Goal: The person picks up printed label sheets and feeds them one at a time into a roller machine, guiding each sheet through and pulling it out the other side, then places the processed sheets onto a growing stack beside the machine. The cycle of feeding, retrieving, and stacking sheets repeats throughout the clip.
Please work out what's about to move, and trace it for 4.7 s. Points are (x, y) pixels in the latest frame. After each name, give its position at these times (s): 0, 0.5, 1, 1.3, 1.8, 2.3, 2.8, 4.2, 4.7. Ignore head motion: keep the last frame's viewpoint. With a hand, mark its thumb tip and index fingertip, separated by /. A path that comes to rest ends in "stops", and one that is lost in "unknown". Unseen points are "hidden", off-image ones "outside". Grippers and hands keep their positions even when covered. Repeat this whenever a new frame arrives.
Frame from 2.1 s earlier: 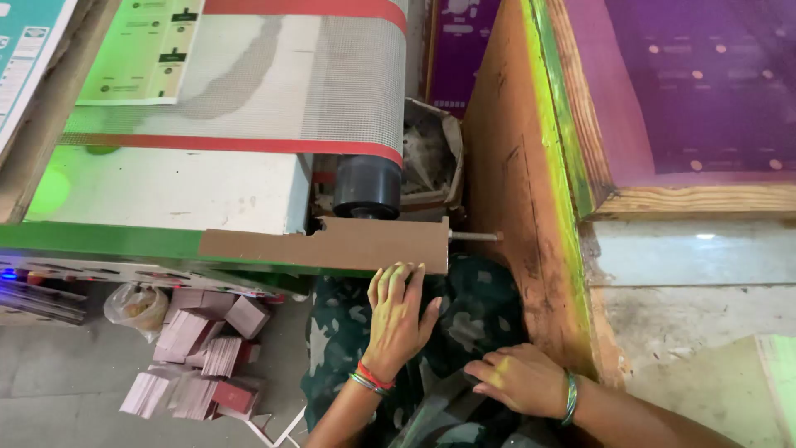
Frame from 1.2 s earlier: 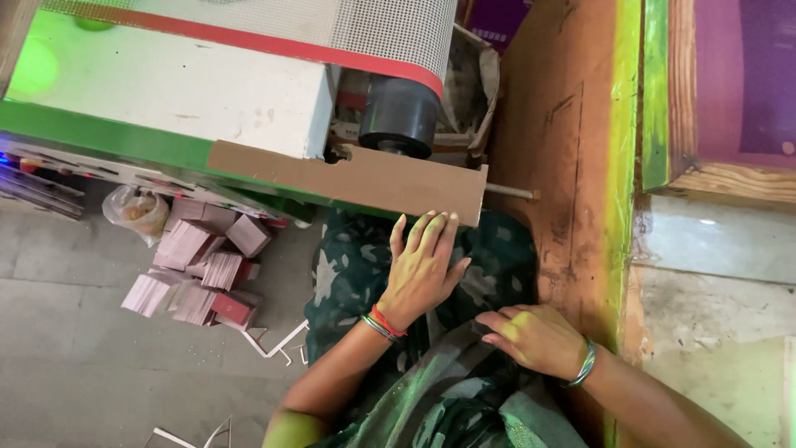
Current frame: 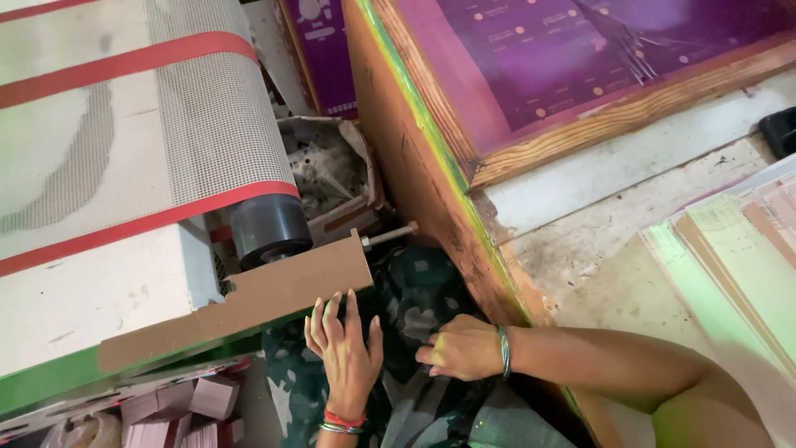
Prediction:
beige printed label sheet: hidden hidden hidden hidden (655, 64) (607, 19) outside (288, 163) (154, 61)
left hand: (376, 319)/(350, 293) (380, 323)/(337, 296) (380, 325)/(351, 298) (383, 327)/(344, 298) (384, 329)/(349, 298) (362, 337)/(326, 313) (361, 334)/(333, 310) (228, 339)/(255, 282) outside/(146, 377)
right hand: (435, 377)/(430, 362) (438, 377)/(433, 360) (438, 377)/(434, 359) (438, 376)/(433, 358) (433, 339)/(429, 321) (534, 137)/(549, 115) (562, 80)/(566, 75) (482, 167)/(479, 137) (272, 106)/(285, 71)

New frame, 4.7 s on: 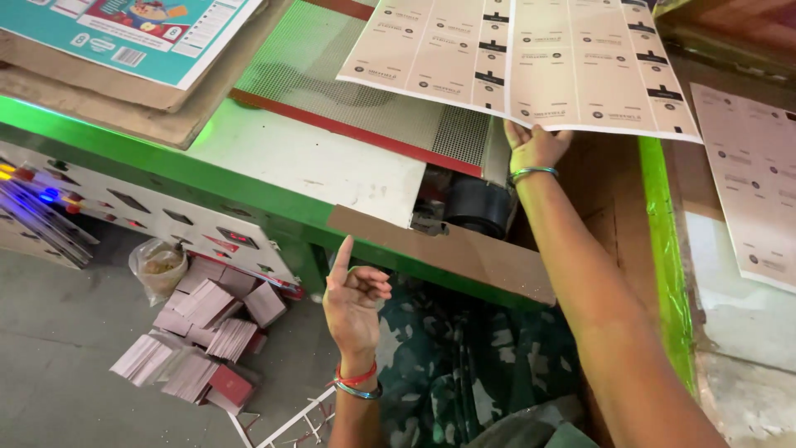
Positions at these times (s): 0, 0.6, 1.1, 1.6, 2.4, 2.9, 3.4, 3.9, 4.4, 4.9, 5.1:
beige printed label sheet: (512, 44) (496, 38) (487, 36) (474, 46) (431, 67) (364, 47) (364, 47) hidden hidden hidden hidden
beige printed label sheet: (752, 184) (752, 184) (752, 184) (752, 184) (752, 184) (752, 184) (752, 184) outside outside outside (715, 204)
left hand: (324, 283)/(349, 241) (320, 285)/(343, 242) (336, 286)/(357, 245) (333, 289)/(354, 248) (342, 287)/(362, 249) (440, 282)/(445, 257) (512, 315)/(512, 287) (520, 320)/(515, 291) (562, 305)/(560, 287) (549, 283)/(556, 284) (529, 281)/(539, 277)
right hand: (535, 122)/(563, 105) (537, 119)/(561, 99) (526, 109)/(544, 86) (521, 123)/(539, 105) (468, 135)/(461, 149) (523, 279)/(517, 258) (626, 363)/(632, 343) (731, 272)/(752, 268) (743, 256)/(751, 252) (611, 357)/(631, 362) (718, 347)/(701, 336)

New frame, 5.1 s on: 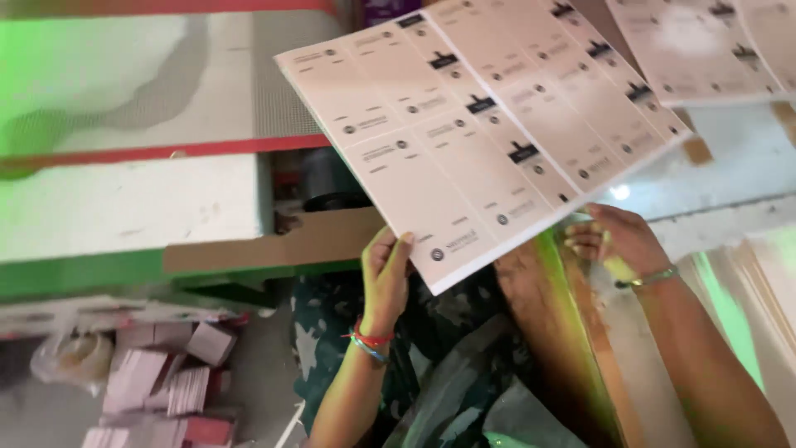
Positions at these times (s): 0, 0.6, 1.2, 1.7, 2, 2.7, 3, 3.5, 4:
beige printed label sheet: (485, 106) (331, 51) (5, 69) (5, 69) (5, 69) hidden hidden hidden hidden
left hand: (404, 236)/(413, 225) (268, 286)/(286, 226) (207, 326)/(226, 271) (364, 277)/(351, 253) (399, 277)/(382, 251) stops
right hand: (598, 212)/(584, 207) (436, 117)/(456, 83) (236, 150)/(233, 147) (444, 287)/(432, 268) (462, 382)/(448, 363) (462, 386)/(452, 370) (460, 384)/(451, 369) (461, 378)/(451, 365) (460, 378)/(450, 364)

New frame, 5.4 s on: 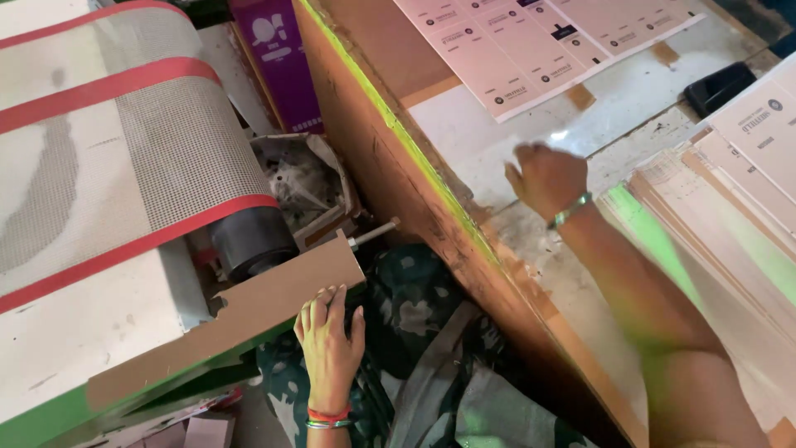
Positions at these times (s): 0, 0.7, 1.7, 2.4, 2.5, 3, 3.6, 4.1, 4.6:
beige printed label sheet: (547, 25) outside (363, 131) (87, 89) (52, 93) outside outside outside hidden
left hand: (359, 310)/(341, 285) (365, 293)/(357, 273) (324, 248)/(319, 221) outside/(180, 409) outside/(192, 423) (212, 433)/(219, 381) (340, 343)/(313, 311) (370, 321)/(340, 294) (368, 320)/(340, 291)
right hand: (508, 167)/(525, 164) (519, 73)/(521, 71) (529, 137)/(528, 128) (249, 97)/(275, 54) (216, 104)/(248, 76) (181, 231)/(185, 228) (447, 355)/(428, 336) stops

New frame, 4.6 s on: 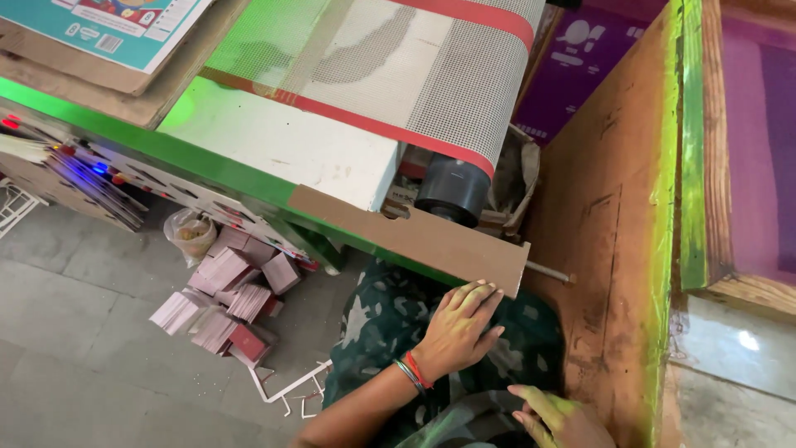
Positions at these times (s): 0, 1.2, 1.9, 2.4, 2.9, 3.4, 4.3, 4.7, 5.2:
beige printed label sheet: (778, 170) (778, 170) (778, 170) (778, 170) (778, 170) outside (751, 198) (631, 216) (534, 78)
left hand: (500, 332)/(500, 291) (494, 322)/(504, 290) (484, 313)/(497, 288) (485, 301)/(493, 289) (477, 304)/(491, 292) (470, 324)/(485, 299) (515, 277)/(518, 244) (467, 293)/(464, 247) (357, 272)/(380, 232)
right hand: (518, 417)/(512, 385) (515, 398)/(512, 375) (538, 372)/(549, 356) (519, 403)/(522, 385) (722, 314)/(751, 302) (765, 267)/(784, 275) (615, 333)/(615, 331) (708, 350)/(718, 327) (589, 191)/(627, 161)

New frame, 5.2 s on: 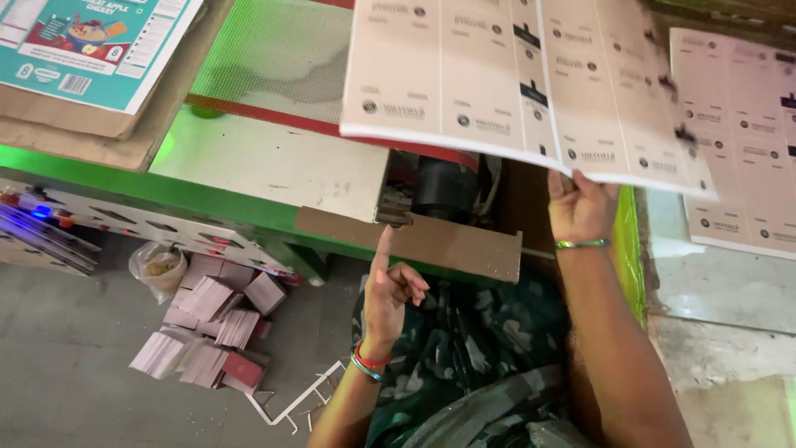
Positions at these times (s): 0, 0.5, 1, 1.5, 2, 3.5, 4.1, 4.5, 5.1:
beige printed label sheet: (535, 75) (435, 17) (327, 7) (327, 7) hidden hidden hidden hidden hidden
beige printed label sheet: (744, 137) (744, 137) (744, 137) (744, 137) (744, 137) (744, 137) (744, 137) outside (742, 163)
left hand: (376, 272)/(388, 231) (416, 296)/(412, 265) (421, 300)/(415, 269) (467, 306)/(467, 275) (499, 297)/(505, 275) (487, 295)/(494, 295) (484, 298)/(493, 297) (480, 302)/(487, 299) (551, 278)/(555, 269)
right hand: (575, 174)/(605, 145) (440, 101)/(484, 85) (378, 125)/(375, 122) (526, 334)/(523, 314) (520, 385)/(517, 362) (524, 394)/(524, 374) (680, 268)/(701, 266) (703, 230)/(720, 236) (557, 296)/(562, 303)

